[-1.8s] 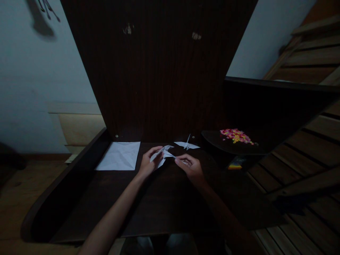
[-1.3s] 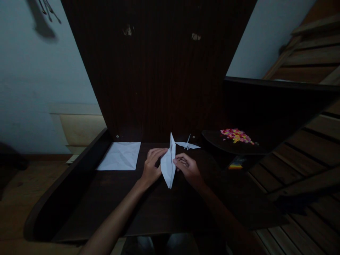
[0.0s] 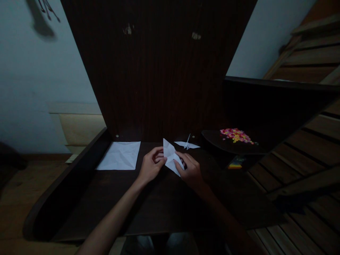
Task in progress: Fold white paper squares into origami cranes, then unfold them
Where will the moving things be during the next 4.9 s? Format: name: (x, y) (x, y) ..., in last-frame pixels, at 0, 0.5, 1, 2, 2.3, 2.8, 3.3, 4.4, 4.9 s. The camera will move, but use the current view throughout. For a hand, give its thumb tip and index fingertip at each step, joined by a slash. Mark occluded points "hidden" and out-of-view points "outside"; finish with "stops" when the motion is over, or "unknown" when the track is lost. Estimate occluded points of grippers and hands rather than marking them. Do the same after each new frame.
white origami paper crane: (172, 157) (171, 158) (167, 156) (167, 163) (168, 164) (168, 164) (171, 169) (170, 155) (168, 158)
left hand: (168, 159)/(166, 150) (166, 156)/(163, 154) (164, 160)/(162, 158) (163, 161)/(164, 163) (163, 162)/(162, 163) (160, 157)/(165, 160) (169, 166)/(168, 160) (165, 160)/(164, 153) (162, 160)/(161, 156)
right hand: (177, 161)/(173, 153) (178, 157)/(177, 156) (178, 166)/(175, 162) (174, 177)/(171, 166) (173, 175)/(174, 171) (174, 175)/(172, 175) (173, 177)/(171, 179) (173, 158)/(175, 159) (178, 157)/(177, 161)

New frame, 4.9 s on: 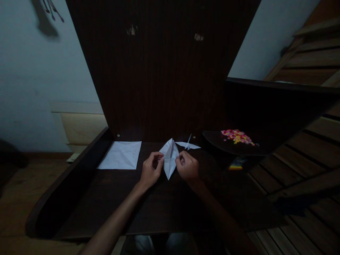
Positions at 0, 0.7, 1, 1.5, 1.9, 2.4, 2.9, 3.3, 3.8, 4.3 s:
white origami paper crane: (169, 158) (166, 158) (167, 162) (168, 159) (169, 159) (169, 160) (173, 157) (171, 157) (168, 163) (165, 171)
left hand: (163, 160)/(163, 156) (160, 158)/(158, 149) (157, 155)/(158, 156) (156, 166)/(163, 159) (155, 164)/(159, 162) (157, 160)/(155, 160) (162, 166)/(174, 161) (165, 166)/(171, 156) (160, 156)/(161, 151) (158, 159)/(164, 152)
right hand: (179, 157)/(178, 161) (175, 162)/(174, 166) (179, 160)/(178, 163) (176, 159)/(172, 151) (181, 152)/(178, 153) (186, 149)/(185, 150) (184, 150)/(182, 151) (179, 154)/(174, 152) (176, 154)/(173, 153) (170, 157)/(164, 153)

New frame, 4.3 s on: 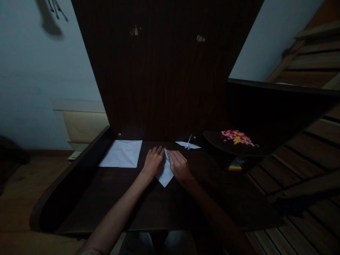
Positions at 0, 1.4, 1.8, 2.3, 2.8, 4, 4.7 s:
white origami paper crane: (166, 170) (166, 164) (159, 168) (157, 162) (162, 159) (165, 161) (140, 157)
left hand: (159, 158)/(165, 151) (156, 159)/(157, 154) (159, 159)/(157, 158) (155, 155)/(155, 153) (159, 152)/(158, 150) (160, 153)/(158, 149) (131, 147)/(130, 146)
right hand: (171, 156)/(165, 152) (179, 148)/(180, 148) (169, 160)/(165, 159) (164, 171)/(161, 169) (168, 156)/(164, 153) (176, 143)/(175, 144) (176, 159)/(175, 153)

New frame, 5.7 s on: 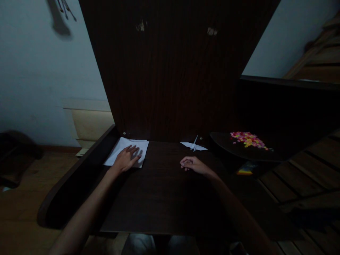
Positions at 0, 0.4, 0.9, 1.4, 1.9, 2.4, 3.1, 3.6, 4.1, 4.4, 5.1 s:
white origami paper crane: (194, 146) (194, 146) (194, 146) (191, 143) (193, 147) (196, 165) (172, 163) (176, 158) (178, 163) (177, 163) (173, 164)
left hand: (139, 156)/(138, 148) (139, 152)/(133, 144) (141, 153)/(135, 144) (142, 154)/(138, 143) (143, 157)/(141, 146) (153, 154)/(153, 148) (166, 161)/(165, 155) (164, 160)/(166, 156) (169, 165)/(167, 161) (167, 160)/(163, 157) (165, 158)/(162, 155)
right hand: (181, 165)/(181, 165) (182, 164)/(182, 164) (187, 153)/(187, 152) (190, 151)/(190, 148) (196, 150)/(195, 148) (196, 156)/(193, 149) (178, 163)/(175, 160) (177, 164)/(177, 164) (175, 165)/(177, 167) (178, 163)/(180, 164) (180, 161)/(184, 158)

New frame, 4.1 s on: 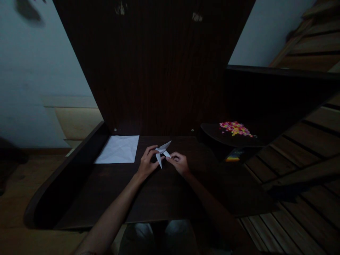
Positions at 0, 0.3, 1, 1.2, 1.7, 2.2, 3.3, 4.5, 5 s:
left hand: (161, 158)/(160, 154) (158, 154)/(155, 151) (157, 152)/(154, 149) (160, 154)/(157, 150) (162, 154)/(160, 152) (157, 150)/(155, 151) (156, 152)/(149, 144) (162, 158)/(160, 154) (156, 150)/(156, 156)
right hand: (167, 158)/(169, 159) (170, 155)/(172, 156) (172, 154)/(176, 150) (166, 159)/(169, 150) (168, 158)/(168, 150) (172, 154)/(170, 151) (174, 154)/(176, 153) (169, 162)/(168, 160) (173, 157)/(175, 153)

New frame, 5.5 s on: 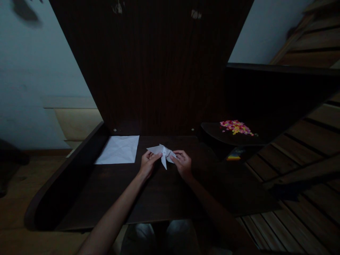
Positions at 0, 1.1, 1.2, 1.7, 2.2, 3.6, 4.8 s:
white origami paper crane: (164, 154) (165, 154) (167, 155) (170, 151) (165, 147) (168, 154) (165, 152)
left hand: (161, 154)/(159, 150) (162, 158)/(161, 150) (160, 156)/(161, 152) (161, 157)/(162, 156) (161, 160)/(164, 155) (164, 160)/(162, 153) (161, 154)/(158, 152)
right hand: (171, 157)/(174, 153) (173, 155)/(175, 154) (173, 155)/(175, 153) (178, 152)/(178, 150) (170, 156)/(172, 159) (171, 162)/(170, 167) (167, 163)/(171, 151)

